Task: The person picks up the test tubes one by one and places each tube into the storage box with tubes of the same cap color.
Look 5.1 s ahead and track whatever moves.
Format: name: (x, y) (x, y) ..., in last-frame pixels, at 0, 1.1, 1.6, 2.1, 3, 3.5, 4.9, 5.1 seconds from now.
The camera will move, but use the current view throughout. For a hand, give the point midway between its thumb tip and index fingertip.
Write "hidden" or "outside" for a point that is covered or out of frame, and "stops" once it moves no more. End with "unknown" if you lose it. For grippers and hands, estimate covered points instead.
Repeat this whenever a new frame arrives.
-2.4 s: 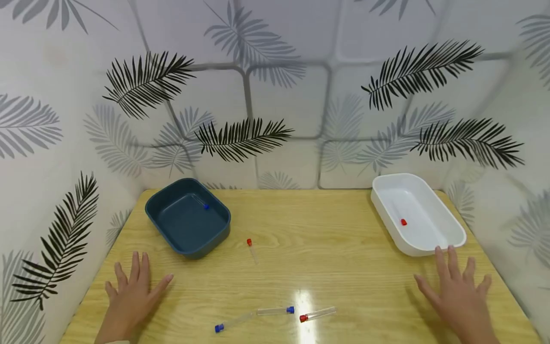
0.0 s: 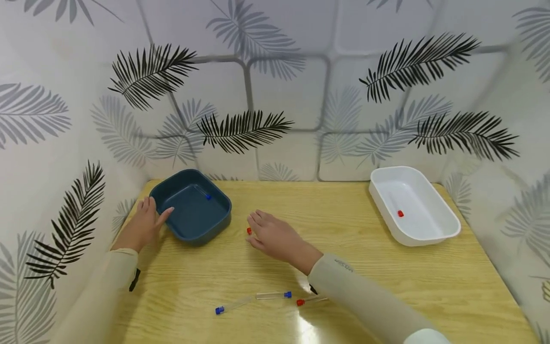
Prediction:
dark blue storage box: (191, 206) (193, 205) (195, 205) (197, 205) (205, 208) (209, 211) (217, 218) (219, 218)
left hand: (172, 201) (178, 196) (179, 195) (181, 195) (191, 195) (197, 195) (207, 197) (211, 197)
right hand: (252, 225) (230, 224) (230, 225) (232, 228) (233, 234) (234, 241) (235, 256) (236, 259)

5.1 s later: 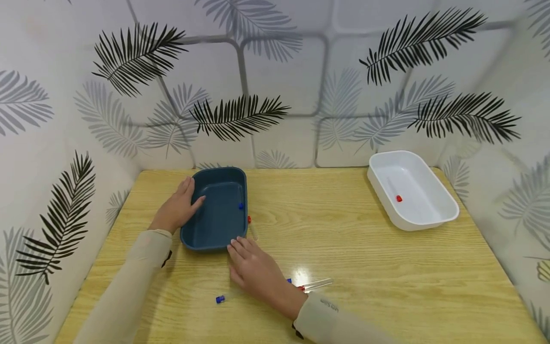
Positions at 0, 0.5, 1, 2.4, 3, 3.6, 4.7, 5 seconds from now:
dark blue storage box: (216, 209) (221, 212) (227, 215) (243, 219) stops
left hand: (207, 188) (213, 189) (219, 191) unknown
right hand: (234, 249) (237, 256) (243, 259) (262, 266) (265, 264) (358, 198) (426, 180) (426, 182)

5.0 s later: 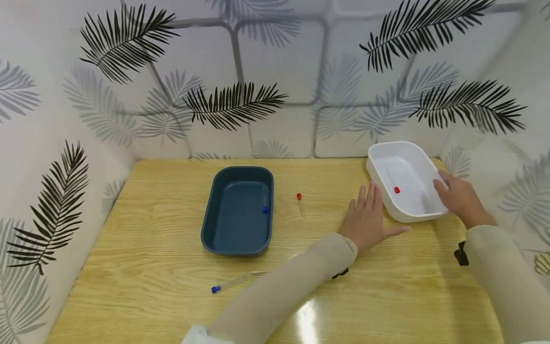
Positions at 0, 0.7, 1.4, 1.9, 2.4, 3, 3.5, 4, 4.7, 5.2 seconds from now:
white storage box: (407, 182) (395, 184) (390, 187) (384, 190) (376, 193) (367, 198) (362, 201) (357, 204) (351, 208) (349, 210)
left hand: (385, 203) (381, 200) (374, 199) (368, 204) (363, 207) (354, 213) (348, 218) (342, 221) (336, 226) (332, 227)
right hand: (426, 174) (415, 180) (410, 187) (404, 189) (397, 191) unknown

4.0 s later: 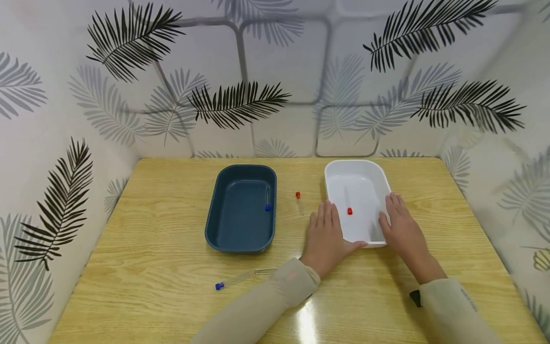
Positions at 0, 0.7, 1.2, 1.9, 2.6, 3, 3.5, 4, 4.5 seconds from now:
left hand: (345, 219) (338, 224) (335, 225) (333, 225) (253, 211) (226, 213) (232, 219) stops
right hand: (377, 201) (372, 206) (370, 207) (370, 199) (324, 177) (298, 186) (299, 198) stops

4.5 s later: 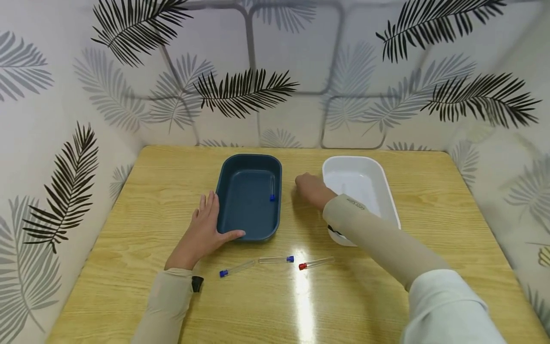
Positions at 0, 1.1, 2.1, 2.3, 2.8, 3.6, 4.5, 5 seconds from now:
red-capped test tube: hidden (319, 170) (399, 176) (401, 185) (387, 201) (368, 208) (361, 209) (357, 210)
left hand: (234, 209) (242, 203) (328, 207) (338, 214) (344, 220) (342, 216) unknown
right hand: (300, 188) (316, 166) (389, 172) (392, 181) (379, 196) (361, 202) (354, 201) (351, 204)

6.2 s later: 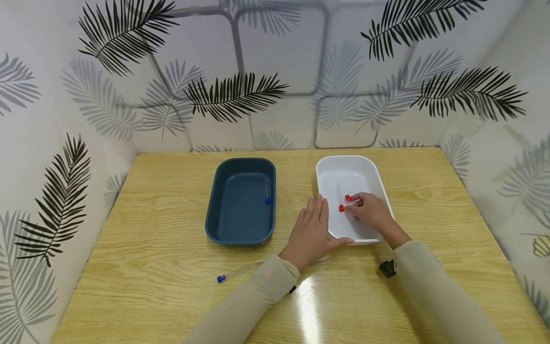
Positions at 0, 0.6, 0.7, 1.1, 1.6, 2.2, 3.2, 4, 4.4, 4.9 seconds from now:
right hand: (344, 203) (344, 202) (345, 198) (357, 181) (373, 193) (372, 216) unknown

